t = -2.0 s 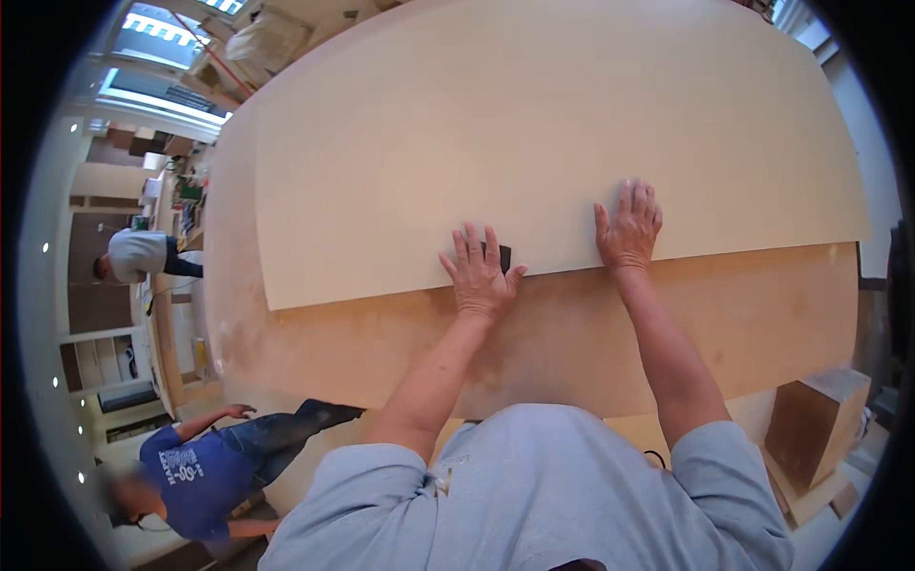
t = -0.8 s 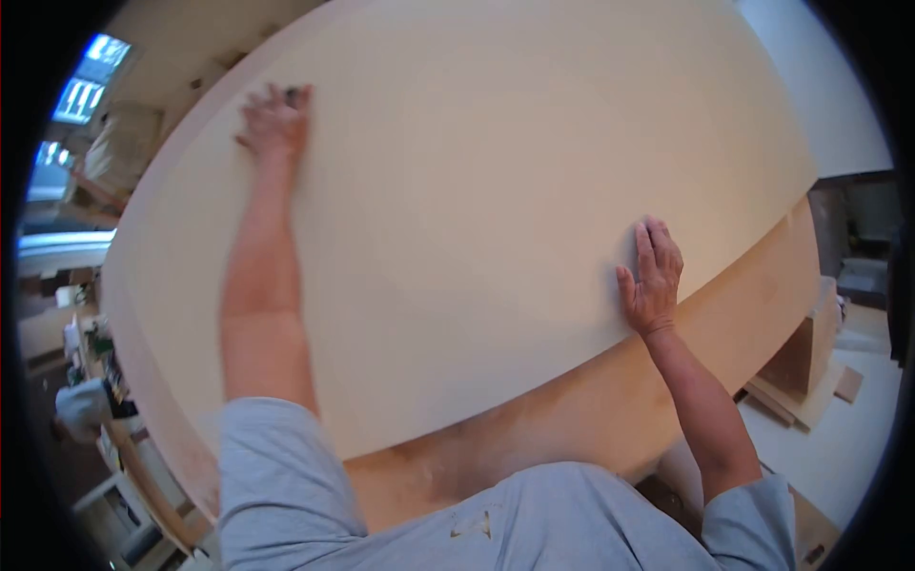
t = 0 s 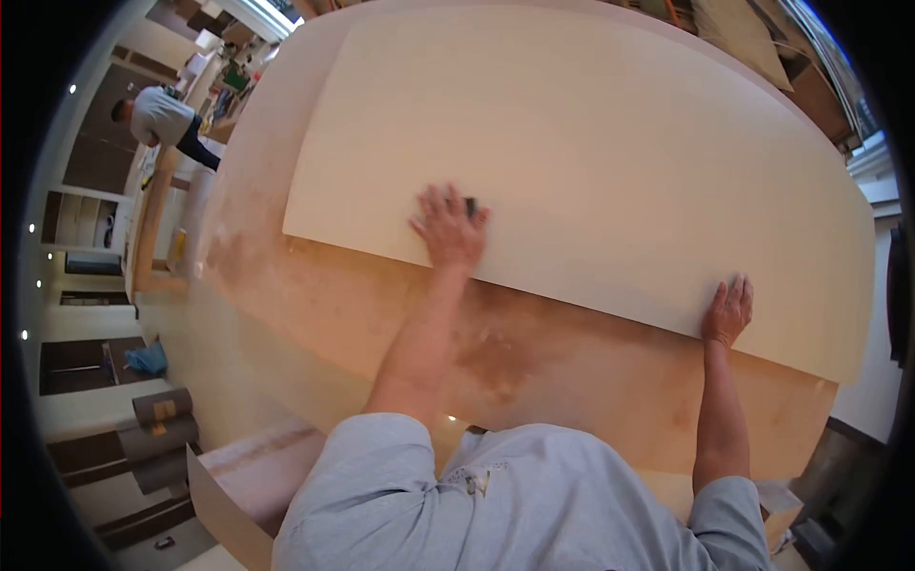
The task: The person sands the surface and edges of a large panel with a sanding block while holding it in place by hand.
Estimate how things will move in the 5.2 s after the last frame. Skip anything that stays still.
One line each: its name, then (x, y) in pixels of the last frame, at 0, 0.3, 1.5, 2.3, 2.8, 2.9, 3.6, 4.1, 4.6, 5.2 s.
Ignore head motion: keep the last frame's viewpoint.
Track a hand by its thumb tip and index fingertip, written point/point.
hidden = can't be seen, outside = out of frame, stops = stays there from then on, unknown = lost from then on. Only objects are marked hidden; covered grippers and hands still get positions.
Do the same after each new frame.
small dark sanding block: (466, 210) (328, 201) (452, 226) (397, 184) (593, 276) (603, 239) (605, 168) (603, 125) (618, 244) (567, 9)
left hand: (484, 210)/(448, 186) (337, 191)/(309, 195) (469, 225)/(430, 202) (414, 185)/(379, 168) (612, 288)/(591, 242) (621, 251)/(600, 205) (618, 27)/(596, 9) (598, 138)/(601, 118) (632, 256)/(616, 210) (584, 16)/outside

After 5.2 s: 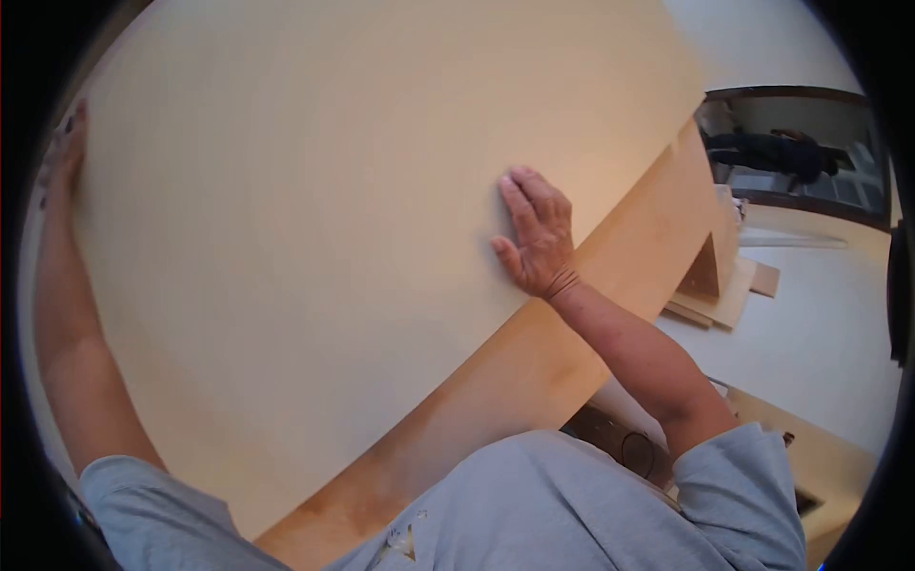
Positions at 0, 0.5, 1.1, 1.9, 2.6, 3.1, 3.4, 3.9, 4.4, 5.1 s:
small dark sanding block: hidden (152, 240) (293, 321) (96, 94) (319, 415) (67, 168) (62, 156) (393, 340) (437, 385) hidden
right hand: (491, 237)/(507, 179) (500, 225)/(520, 172) (511, 228)/(528, 177) (509, 232)/(520, 179) (509, 216)/(524, 168) (516, 229)/(527, 178) (511, 226)/(522, 176) (513, 210)/(533, 161) (549, 175)/(565, 134) (559, 191)/(569, 144)

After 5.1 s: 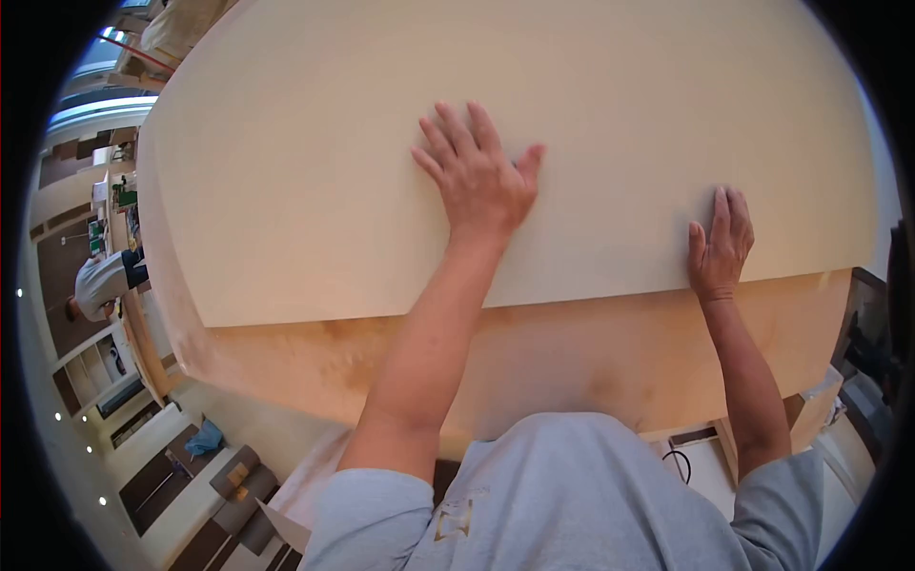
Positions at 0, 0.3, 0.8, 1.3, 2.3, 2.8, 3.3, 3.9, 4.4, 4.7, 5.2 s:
small dark sanding block: hidden hidden hidden (483, 50) hidden hidden (556, 269) hidden hidden hidden (570, 217)
left hand: (536, 150)/(467, 109) outside outside (507, 28)/outside outside outside (582, 249)/(535, 199) outside outside outside (592, 195)/(536, 151)
right hand: (693, 220)/(722, 189) (698, 227)/(726, 193) (697, 224)/(723, 196) (703, 217)/(732, 188) (708, 232)/(734, 205) (704, 220)/(732, 191) (697, 199)/(723, 174) (784, 210)/(805, 197) (786, 214)/(803, 198) (787, 210)/(807, 199) (778, 203)/(799, 194)

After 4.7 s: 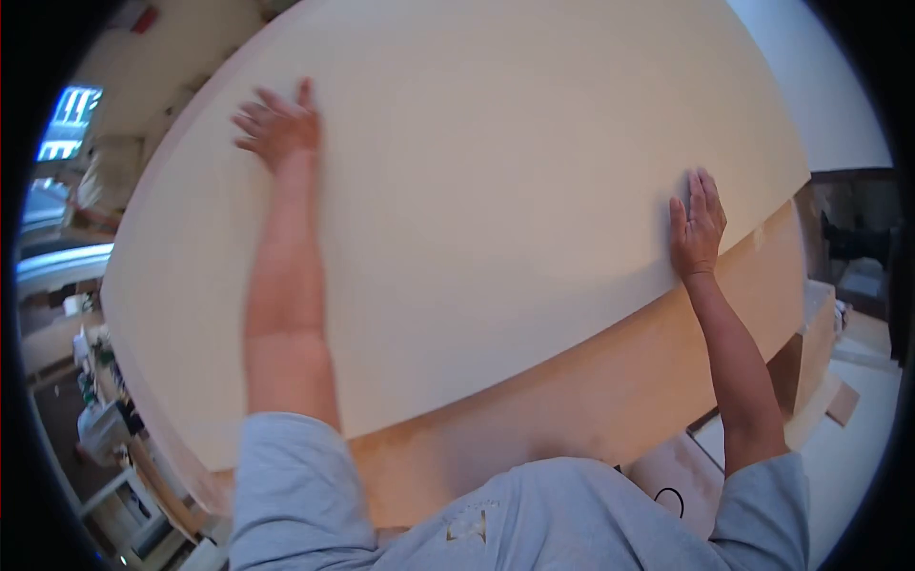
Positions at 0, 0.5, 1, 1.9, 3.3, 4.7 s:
small dark sanding block: hidden (420, 334) (259, 117) (461, 353) hidden hidden
left hand: (307, 84)/(254, 90) (433, 306)/(365, 293) (241, 61)/(198, 85) (496, 272)/(420, 265) (302, 9)/(259, 24) (281, 22)/(234, 42)
right hand: (674, 199)/(695, 172) (660, 197)/(683, 172) (681, 207)/(696, 180) (667, 188)/(690, 163) (670, 224)/(688, 180) (677, 213)/(695, 172)

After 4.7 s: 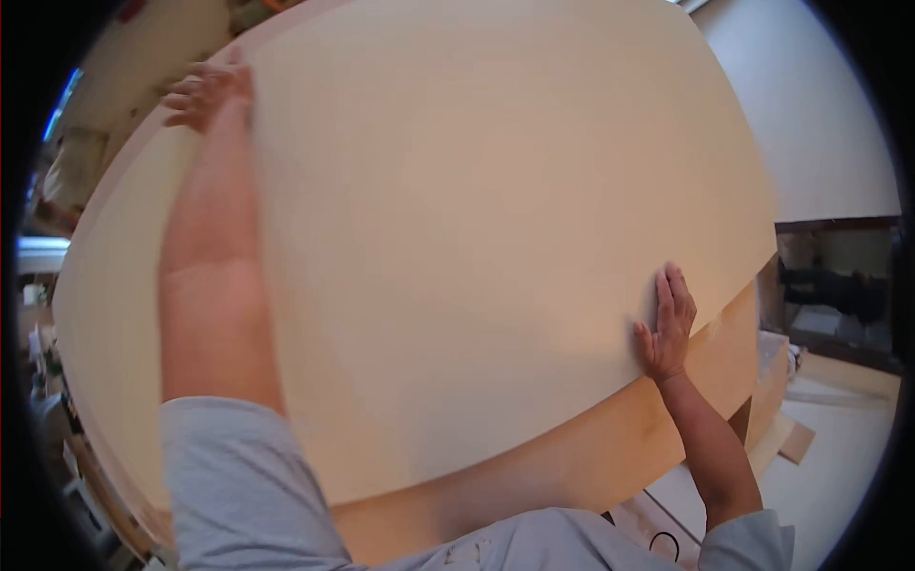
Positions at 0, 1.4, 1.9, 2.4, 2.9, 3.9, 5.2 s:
small dark sanding block: hidden (396, 342) hidden hidden hidden hidden (691, 298)
left hand: (233, 48)/(183, 66) (420, 217)/(331, 216) outside/(227, 4) (390, 128)/(307, 106) (519, 347)/(451, 335) (450, 344)/(364, 326) (743, 270)/(733, 227)
right hand: (638, 320)/(665, 274) (641, 317)/(668, 276) (643, 318)/(666, 274) (642, 323)/(667, 281) (638, 313)/(664, 276) (639, 306)/(661, 267) (740, 217)/(749, 204)

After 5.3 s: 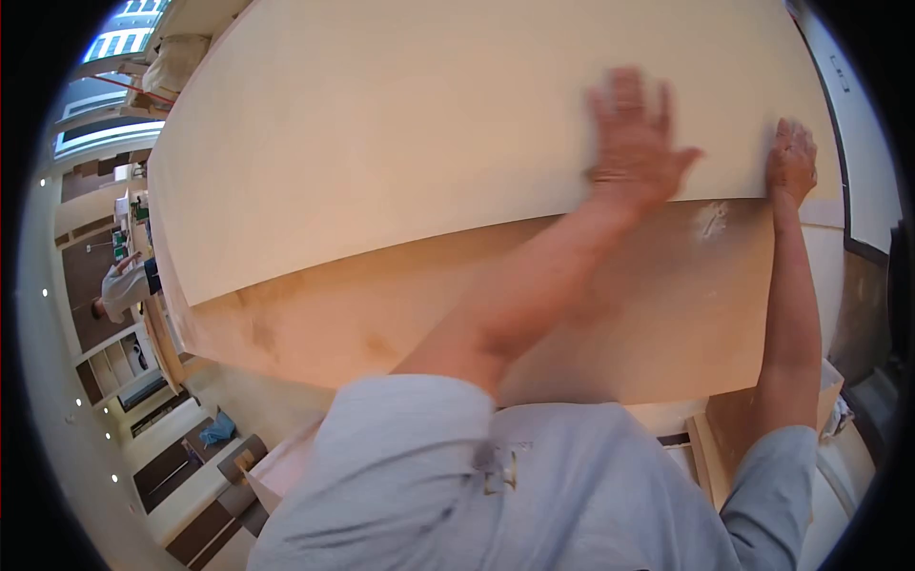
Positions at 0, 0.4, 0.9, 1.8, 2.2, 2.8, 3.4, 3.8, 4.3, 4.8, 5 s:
small dark sanding block: (598, 177) (309, 244) (613, 148) (737, 106) (741, 58) (787, 157) (673, 100) (742, 92) (802, 93) hidden hidden
left hand: (688, 149)/(647, 80) (295, 205)/(262, 209) (637, 145)/(611, 75) (801, 105)/(781, 55) (798, 52)/(773, 9) (789, 127)/(763, 92) (664, 30)/(606, 16) (763, 92)/(733, 74) (783, 34)/(759, 9) unknown
right hand: (780, 120)/(799, 120) (788, 121)/(806, 122) (777, 125)/(789, 132) (822, 137)/(814, 150) (819, 140)/(812, 154) (820, 137)/(813, 150) (816, 126)/(812, 143) (814, 144)/(808, 155) (846, 178)/(843, 185) (820, 81)/(818, 85) unknown

